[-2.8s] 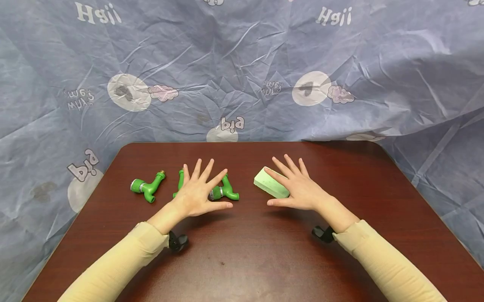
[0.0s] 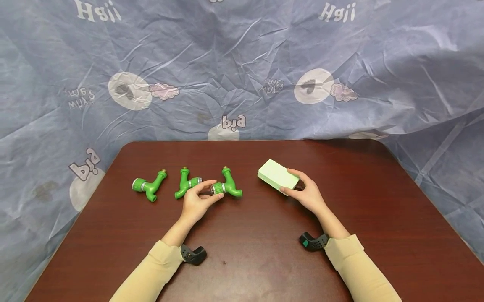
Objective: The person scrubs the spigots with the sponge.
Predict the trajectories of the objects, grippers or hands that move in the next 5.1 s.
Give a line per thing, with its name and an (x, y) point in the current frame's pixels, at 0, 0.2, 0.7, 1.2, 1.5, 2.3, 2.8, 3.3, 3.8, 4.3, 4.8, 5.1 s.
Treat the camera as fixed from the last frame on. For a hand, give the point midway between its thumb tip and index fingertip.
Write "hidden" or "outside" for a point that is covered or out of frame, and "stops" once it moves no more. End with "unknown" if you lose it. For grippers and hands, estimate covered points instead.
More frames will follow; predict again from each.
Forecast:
green spigot: (228, 186) (228, 186) (235, 177) (241, 168) (236, 161) (234, 166) (250, 167) (250, 168) (244, 168) (238, 168) (247, 162) (247, 166)
pale green sponge: (278, 176) (274, 176) (269, 171) (265, 160) (264, 157) (260, 164) (270, 153) (269, 154) (264, 158) (261, 159) (275, 151) (268, 155)
left hand: (224, 188) (224, 188) (229, 179) (239, 167) (241, 161) (243, 167) (244, 167) (245, 167) (244, 166) (244, 166) (240, 164) (244, 166)
right hand: (290, 179) (287, 179) (284, 174) (281, 165) (279, 161) (277, 169) (285, 158) (283, 161) (280, 163) (277, 165) (289, 157) (285, 160)

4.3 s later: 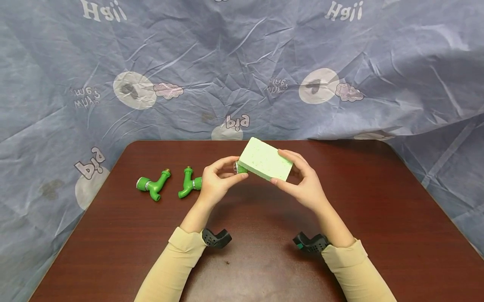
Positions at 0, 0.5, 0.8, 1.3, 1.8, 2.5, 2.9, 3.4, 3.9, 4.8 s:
green spigot: (242, 168) (251, 162) (252, 166) (256, 164) (247, 157) (249, 159) (248, 163) (249, 160) (247, 159) (241, 164)
pale green sponge: (265, 159) (279, 152) (273, 155) (286, 150) (282, 156) (282, 158) (281, 160) (284, 153) (286, 151) (268, 157)
left hand: (248, 166) (244, 164) (248, 167) (249, 167) (240, 161) (240, 161) (241, 164) stops
right hand: (282, 166) (294, 157) (290, 160) (300, 155) (296, 160) (297, 161) (295, 161) (300, 156) (302, 155) (284, 163)

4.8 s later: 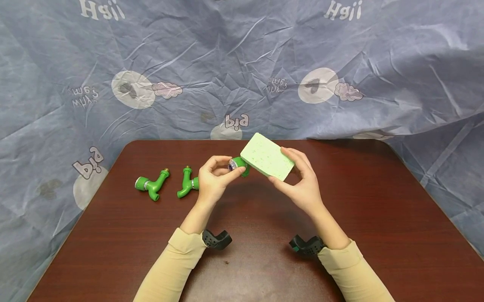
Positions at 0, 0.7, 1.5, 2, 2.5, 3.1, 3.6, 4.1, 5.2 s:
green spigot: (240, 164) (243, 166) (240, 154) (247, 156) (247, 157) (249, 157) (247, 157) (249, 157) (245, 155)
pale green sponge: (267, 157) (265, 157) (272, 157) (279, 154) (278, 155) (279, 156) (278, 156) (278, 157) (275, 154)
right hand: (283, 163) (280, 165) (288, 161) (292, 157) (290, 159) stops

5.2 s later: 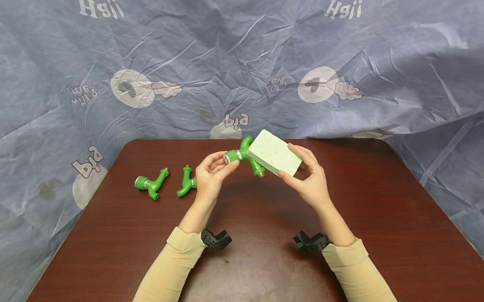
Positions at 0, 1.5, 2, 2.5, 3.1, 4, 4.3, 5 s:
green spigot: (245, 154) (236, 179) (244, 168) (243, 167) (242, 166) (240, 169) (241, 166) (243, 163)
pale green sponge: (275, 154) (264, 163) (270, 156) (275, 154) (273, 155) (272, 156) (274, 154) (269, 159)
left hand: (238, 159) (249, 167) (249, 167) (248, 167) (248, 165) (247, 164) (246, 165) (245, 160)
right hand: (289, 160) (281, 167) (284, 163) (290, 159) (288, 159) (288, 160) (289, 159) (285, 163)

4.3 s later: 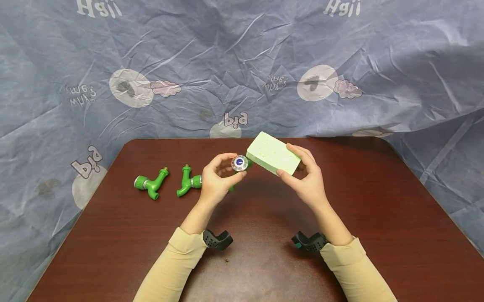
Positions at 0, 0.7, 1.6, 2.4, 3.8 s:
green spigot: (240, 165) (242, 163) (247, 167) (249, 166) (254, 174)
left hand: (245, 165) (245, 159) (248, 163) (247, 164) (253, 179)

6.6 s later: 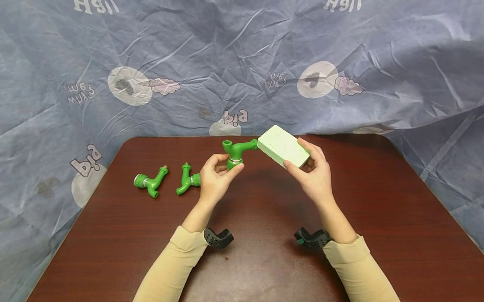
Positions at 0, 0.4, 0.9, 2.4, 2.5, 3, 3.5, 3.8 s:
green spigot: (237, 151) (239, 153) (247, 165) (234, 157) (235, 158) (234, 163) (235, 167) (235, 170)
pale green sponge: (284, 148) (281, 148) (273, 151) (274, 150) (273, 151) (271, 153) (264, 159) (259, 161)
left hand: (242, 162) (244, 163) (254, 171) (236, 157) (238, 157) (240, 160) (244, 162) (245, 162)
right hand: (297, 151) (296, 151) (290, 154) (290, 154) (289, 154) (287, 156) (279, 162) (276, 164)

